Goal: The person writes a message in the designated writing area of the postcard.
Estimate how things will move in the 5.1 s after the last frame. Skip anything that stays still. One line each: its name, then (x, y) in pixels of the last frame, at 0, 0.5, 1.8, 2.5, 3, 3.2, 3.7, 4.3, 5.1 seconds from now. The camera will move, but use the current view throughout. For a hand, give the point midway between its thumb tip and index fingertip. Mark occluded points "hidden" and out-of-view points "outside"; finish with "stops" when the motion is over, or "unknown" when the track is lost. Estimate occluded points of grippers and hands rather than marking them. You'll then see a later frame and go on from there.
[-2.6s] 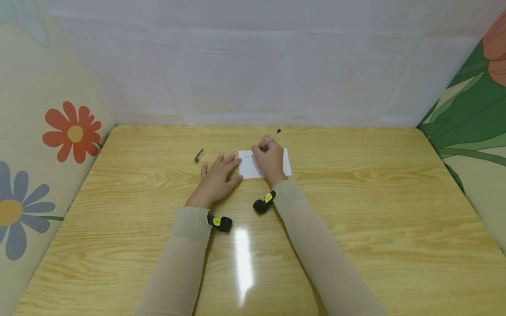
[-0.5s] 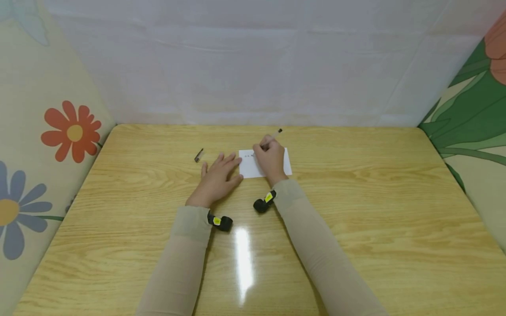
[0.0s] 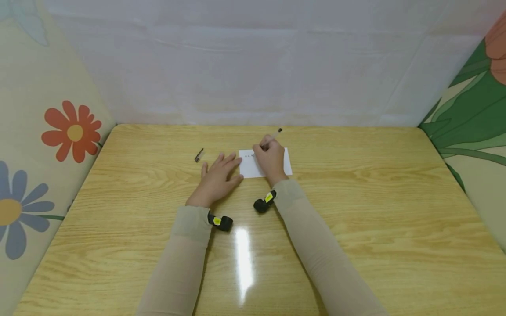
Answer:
clear pen with black end: (267, 141) (267, 141) (270, 142) (270, 142) (270, 142) (270, 142) (271, 142) (279, 140) (274, 143)

